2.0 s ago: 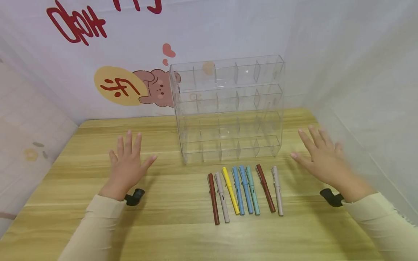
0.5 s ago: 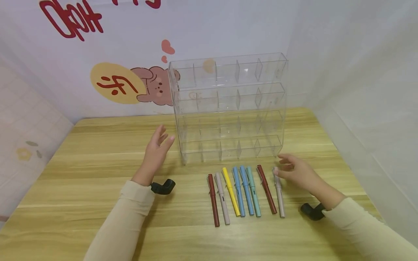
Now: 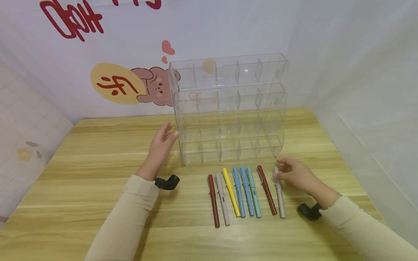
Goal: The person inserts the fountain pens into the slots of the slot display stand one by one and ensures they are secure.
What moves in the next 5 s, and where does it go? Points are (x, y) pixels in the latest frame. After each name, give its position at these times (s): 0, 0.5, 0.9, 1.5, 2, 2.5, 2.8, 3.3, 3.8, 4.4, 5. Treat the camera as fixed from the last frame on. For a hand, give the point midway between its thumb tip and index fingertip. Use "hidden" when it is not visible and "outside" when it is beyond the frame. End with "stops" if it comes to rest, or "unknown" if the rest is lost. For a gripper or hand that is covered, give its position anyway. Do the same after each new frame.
light gray fountain pen: (279, 193) (279, 193) (278, 192) (282, 187) (284, 165) (280, 135) (274, 113) (268, 72) (262, 50) (246, 52) (239, 60)
left hand: (172, 126) (175, 123) (177, 120) (179, 120) stops
right hand: (276, 169) (275, 173) (275, 174) (280, 166) (289, 143) (290, 112) (288, 90) (290, 51) (288, 33) (268, 36) (257, 43)

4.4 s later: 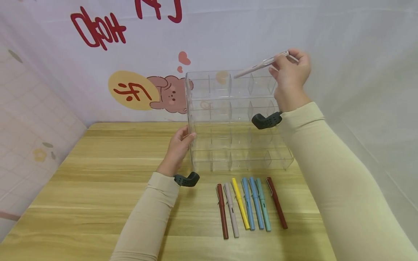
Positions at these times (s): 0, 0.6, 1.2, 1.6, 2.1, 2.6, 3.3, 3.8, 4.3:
light gray fountain pen: (262, 65) (254, 72) (252, 75) stops
right hand: (283, 51) (272, 57) (270, 59) (270, 61) (270, 61) (283, 66) (286, 118) (283, 145) (276, 166)

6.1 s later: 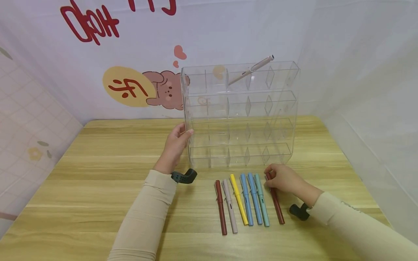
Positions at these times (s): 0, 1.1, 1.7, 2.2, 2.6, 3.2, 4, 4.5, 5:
dark red fountain pen: (275, 198) (277, 189) (286, 167) (290, 140) (292, 116) (300, 82) (306, 58) (294, 59) (284, 63)
right hand: (266, 181) (271, 168) (286, 143) (301, 119) (311, 94) (325, 61) (337, 41) (321, 44) (307, 49)

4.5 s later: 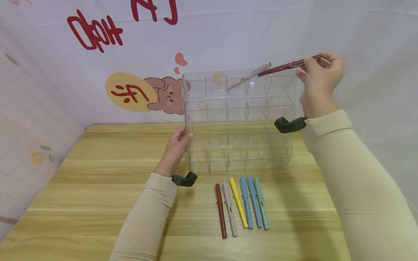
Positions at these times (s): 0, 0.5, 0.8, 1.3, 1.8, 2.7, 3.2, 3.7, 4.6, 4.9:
dark red fountain pen: (289, 66) (280, 70) (277, 72) (275, 74) stops
right hand: (315, 52) (302, 56) (297, 58) (294, 60) (291, 60) (289, 60) (305, 63) (293, 101) (267, 160) (263, 168)

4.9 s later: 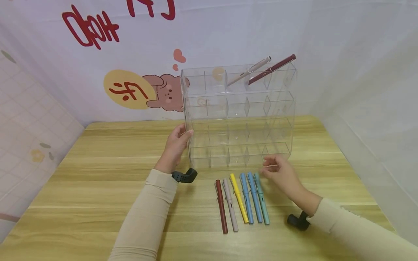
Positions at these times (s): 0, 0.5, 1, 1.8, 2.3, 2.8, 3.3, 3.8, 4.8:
mint green fountain pen: (262, 199) (262, 199) (262, 199) (263, 198) (263, 198) (264, 200) (265, 190) (270, 168) (269, 138)
right hand: (263, 165) (258, 175) (258, 179) (257, 180) (257, 181) (259, 180) (264, 166) (272, 147) (282, 117)

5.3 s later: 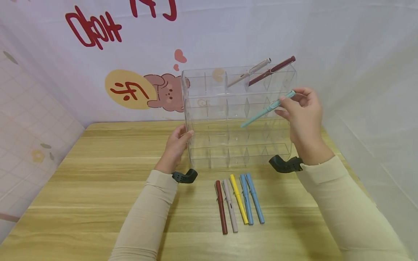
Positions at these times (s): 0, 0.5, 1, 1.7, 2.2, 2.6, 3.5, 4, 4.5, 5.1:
mint green fountain pen: (268, 110) (268, 93) (264, 92) (254, 96) (250, 98) stops
right hand: (288, 91) (290, 78) (286, 80) (272, 85) (266, 87) (264, 88) (264, 89) (275, 105) (266, 134) (259, 156)

